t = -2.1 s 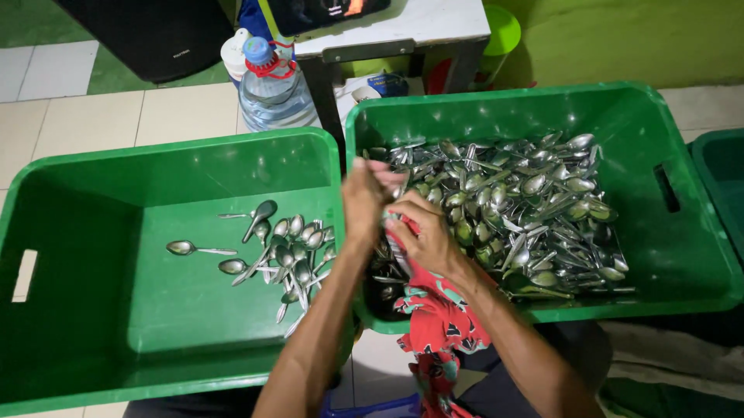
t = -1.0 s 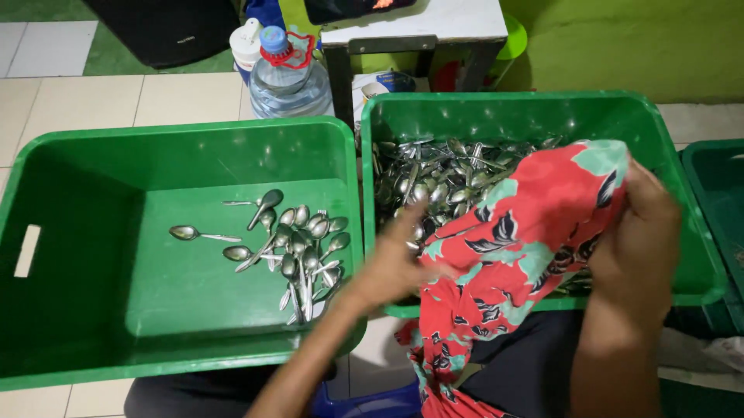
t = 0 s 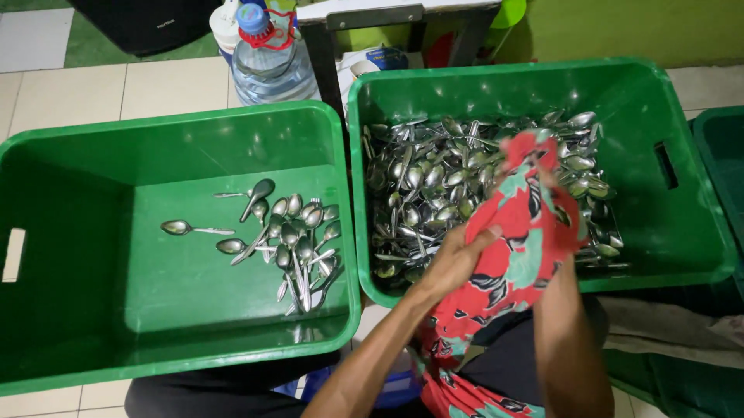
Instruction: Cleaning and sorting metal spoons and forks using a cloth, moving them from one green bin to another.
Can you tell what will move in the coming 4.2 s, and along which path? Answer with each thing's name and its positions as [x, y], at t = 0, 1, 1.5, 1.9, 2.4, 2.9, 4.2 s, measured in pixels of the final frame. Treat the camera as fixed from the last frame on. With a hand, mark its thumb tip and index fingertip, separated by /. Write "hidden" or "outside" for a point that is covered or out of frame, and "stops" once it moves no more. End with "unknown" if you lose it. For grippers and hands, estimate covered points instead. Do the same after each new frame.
red floral cloth: [502, 267] [489, 255] [466, 285] [454, 300] [453, 293] [450, 296] [456, 291]
metal spoon: hidden [405, 215] [406, 191] [401, 203] [408, 196] stops
left hand: [502, 230]/[505, 241] [409, 225]/[407, 236] [400, 193]/[412, 202] [392, 207]/[396, 213] [399, 211]/[400, 220] [402, 215]/[401, 220] [393, 211]/[401, 226]
right hand: [508, 191]/[498, 176] [525, 140]/[529, 149] [472, 174]/[468, 149] [394, 207]/[409, 166] [426, 181]/[418, 164] [424, 178]/[411, 165] [437, 170]/[438, 151]

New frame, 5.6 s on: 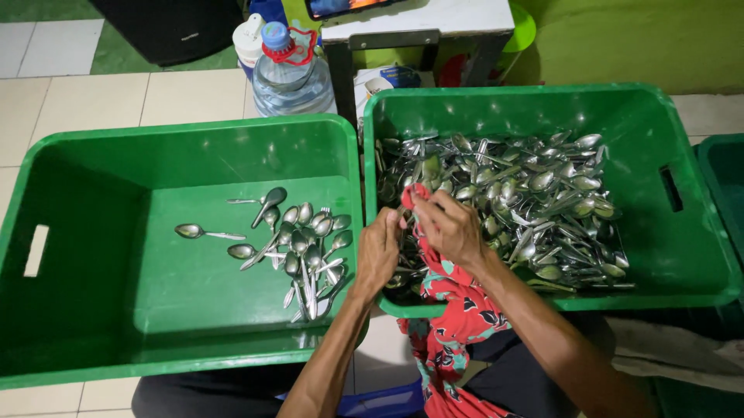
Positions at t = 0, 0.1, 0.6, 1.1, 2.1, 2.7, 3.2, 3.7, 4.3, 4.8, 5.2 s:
red floral cloth: [456, 308] [456, 308] [454, 303] [458, 295] [457, 307] [458, 307] [455, 291] [463, 289] [462, 298] [468, 306] [456, 300]
metal spoon: [416, 200] [416, 199] [417, 204] [429, 201] [416, 184] [418, 210] [421, 205] [419, 190] [407, 178] [464, 142] [417, 159]
left hand: [393, 215]/[404, 228] [396, 214]/[406, 230] [402, 218]/[406, 235] [412, 224]/[408, 239] [398, 221]/[398, 221] [407, 228]/[408, 228] [406, 230]/[405, 229] [403, 177]/[389, 186] [411, 151]/[399, 165] [482, 243]/[475, 241] [435, 190]/[445, 181]
right hand: [418, 212]/[411, 202] [421, 209]/[414, 199] [435, 192]/[427, 180] [466, 182]/[462, 171] [438, 202]/[437, 193] [429, 196]/[426, 193] [456, 181]/[456, 179] [483, 164]/[479, 162] [431, 212]/[418, 213] [466, 168]/[449, 187] [437, 202]/[424, 205]

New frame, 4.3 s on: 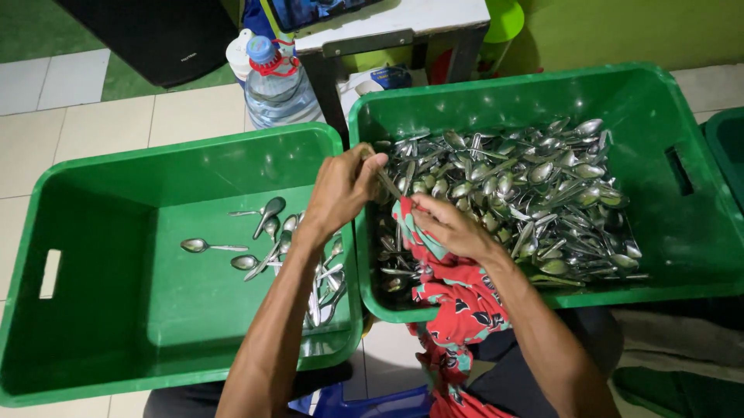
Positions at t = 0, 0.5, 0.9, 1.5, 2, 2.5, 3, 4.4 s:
metal spoon: [391, 186] [447, 145] [402, 166] [389, 173] [361, 184] [397, 186] [412, 213] [427, 208]
left hand: [388, 160]/[380, 174] [471, 246]/[466, 244] [417, 197]/[429, 186] [406, 192]/[424, 184] [368, 194]/[388, 195] [386, 209]/[392, 204] [390, 232]/[394, 231] [417, 222]/[419, 224]
right hand: [420, 217]/[407, 219] [451, 171]/[436, 190] [426, 206]/[415, 210] [419, 208]/[408, 220] [412, 208]/[417, 232] [436, 194]/[427, 176] [459, 174]/[455, 167] [429, 191]/[438, 189]

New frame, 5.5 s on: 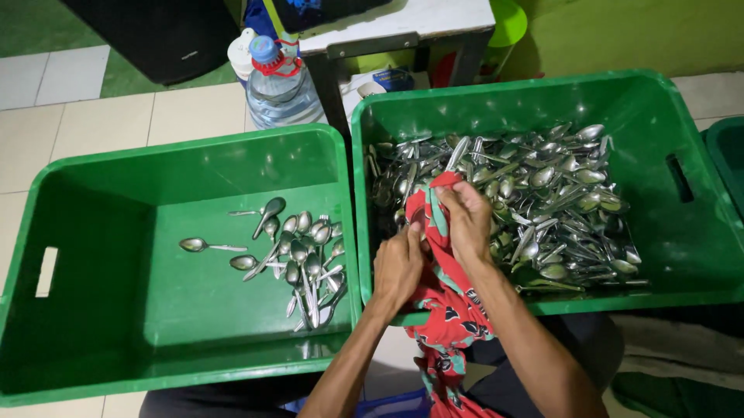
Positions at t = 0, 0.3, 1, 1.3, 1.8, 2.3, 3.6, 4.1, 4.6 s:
red floral cloth: [446, 296] [442, 303] [446, 309] [446, 301] [447, 298] [444, 296] [462, 261] [478, 260] [481, 260]
metal spoon: [449, 168] [445, 168] [408, 210] [389, 214] [432, 224] [415, 189] [320, 305] [320, 305] hidden
left hand: [416, 225]/[421, 243] [403, 212]/[405, 229] [409, 196]/[422, 168] [362, 220]/[356, 225] [428, 242]/[432, 249] [402, 196]/[395, 210] [297, 215]/[300, 216] unknown
right hand: [437, 188]/[438, 187] [414, 208]/[413, 196] [408, 230]/[411, 235] [421, 210]/[420, 217] [455, 189]/[448, 212] [420, 192]/[420, 207] [511, 166]/[492, 162] [539, 157]/[525, 144] [528, 157]/[512, 151]

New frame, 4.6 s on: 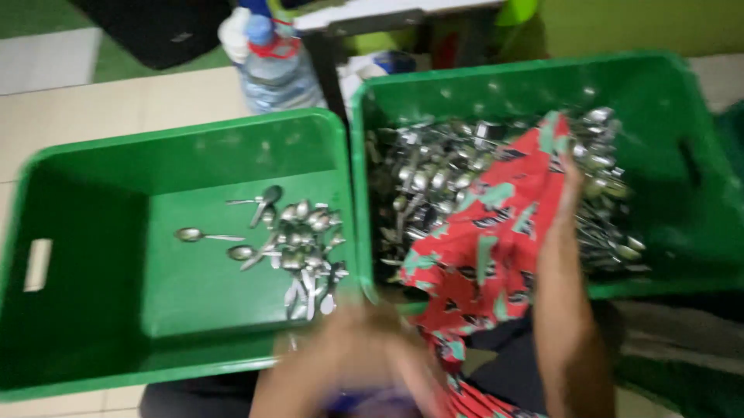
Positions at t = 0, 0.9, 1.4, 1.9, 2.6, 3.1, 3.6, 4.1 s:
red floral cloth: [488, 244] [495, 237] [484, 244] [478, 251] [473, 249] [472, 274] [474, 273] [466, 273]
metal spoon: hidden hidden hidden hidden [444, 178] [459, 195] [474, 198] [450, 188]
left hand: [401, 308]/[407, 327] [419, 142]/[415, 138] [426, 162]/[424, 157] [392, 148]/[391, 142] [432, 208]/[435, 197] [449, 233]/[455, 234] [452, 235]/[468, 250] [434, 217]/[445, 219]
right hand: [541, 136]/[524, 130] [543, 152]/[522, 151] [529, 150]/[512, 151] [522, 152]/[505, 153] [526, 159]/[510, 161] [476, 164]/[478, 152] [509, 155]/[493, 174] [461, 185]/[464, 155]

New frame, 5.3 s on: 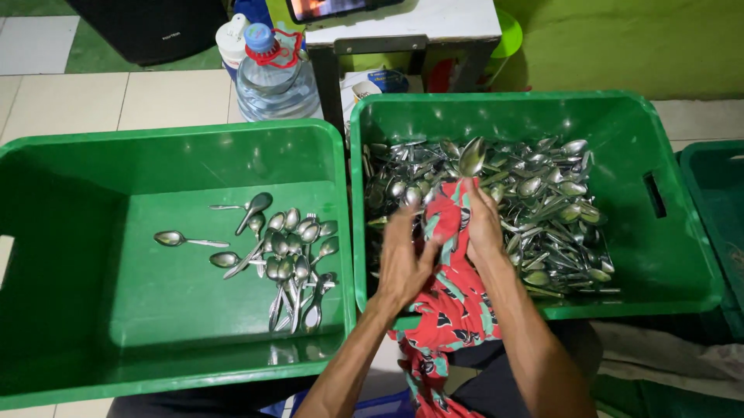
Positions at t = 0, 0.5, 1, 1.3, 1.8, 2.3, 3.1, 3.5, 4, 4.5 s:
red floral cloth: [448, 290] [442, 294] [436, 300] [440, 300] [435, 303] [440, 302] [444, 290] [446, 298] [435, 300] [440, 291]
metal spoon: [468, 174] [413, 190] [378, 198] [402, 192] [383, 183] [413, 222] [417, 209] [417, 204] [384, 200] [415, 226]
left hand: [439, 237]/[425, 223] [422, 182]/[415, 167] [343, 116]/[357, 154] [404, 155]/[411, 194] [373, 168]/[398, 176] [404, 218]/[416, 232] [401, 230]/[412, 212] [415, 216]/[412, 203] [363, 154]/[389, 172] [379, 147]/[412, 164]
right hand: [470, 179]/[455, 186] [420, 208]/[414, 201] [411, 228]/[400, 240] [409, 214]/[402, 220] [408, 222]/[401, 232] [418, 205]/[416, 205] [448, 179]/[442, 178] [422, 200]/[419, 198] [405, 228]/[396, 236] [407, 199]/[400, 198]

